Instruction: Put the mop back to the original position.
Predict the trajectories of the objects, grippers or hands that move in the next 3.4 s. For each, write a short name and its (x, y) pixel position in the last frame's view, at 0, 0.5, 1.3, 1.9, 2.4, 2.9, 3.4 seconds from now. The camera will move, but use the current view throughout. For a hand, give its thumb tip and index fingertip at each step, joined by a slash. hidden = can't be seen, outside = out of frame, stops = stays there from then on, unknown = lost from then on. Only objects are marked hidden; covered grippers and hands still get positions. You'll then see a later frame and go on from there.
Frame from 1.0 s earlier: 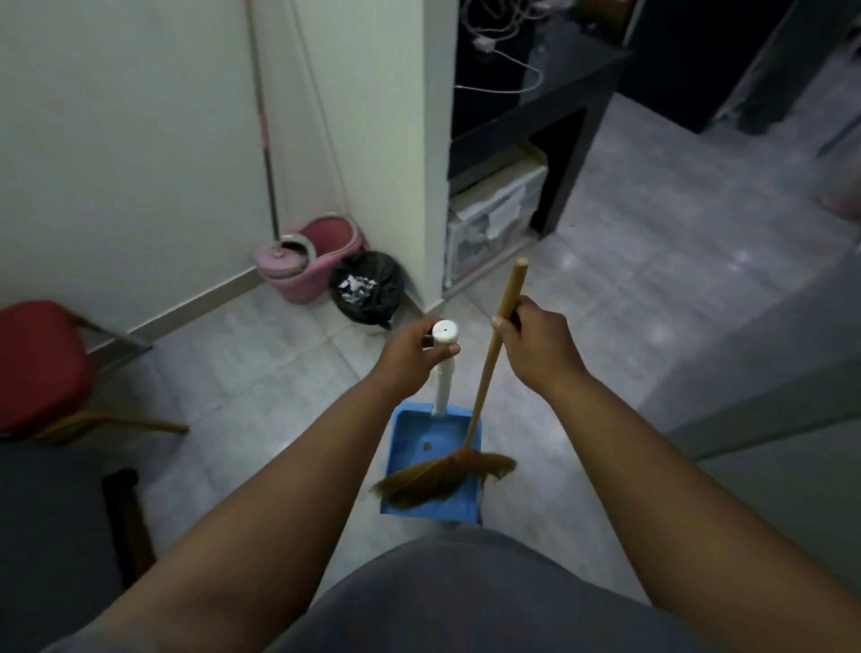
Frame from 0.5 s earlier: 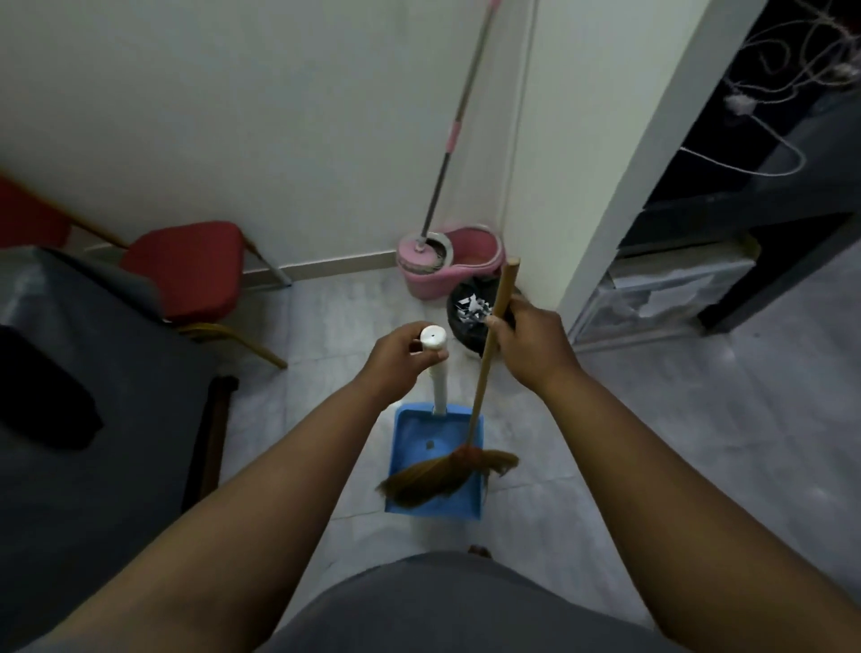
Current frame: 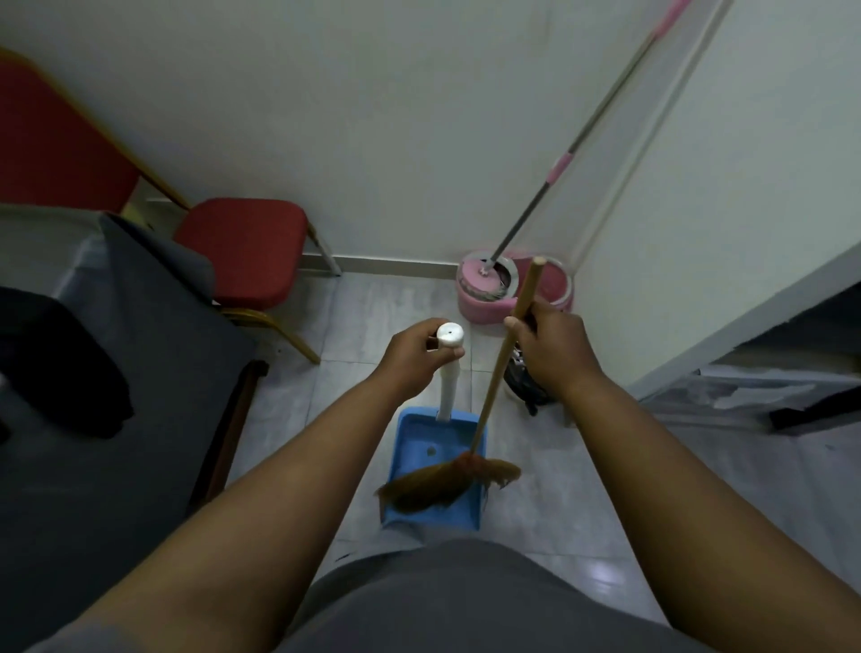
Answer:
blue dustpan with white handle: (439, 442) (382, 308) (411, 189) (415, 181) (416, 185) (417, 187) (413, 179)
straw broom with wooden handle: (484, 415) (422, 281) (444, 163) (437, 152) (431, 162) (436, 173) (437, 160)
left hand: (461, 351)/(460, 329) (403, 243)/(400, 227) (415, 157)/(412, 149) (422, 158)/(419, 153) (425, 156)/(421, 152) (429, 155)/(421, 153) (426, 148)/(417, 149)
right hand: (508, 317)/(508, 322) (444, 207)/(446, 208) (459, 130)/(460, 136) (453, 124)/(455, 130) (439, 136)/(443, 141) (441, 147)/(450, 150) (439, 139)/(448, 145)

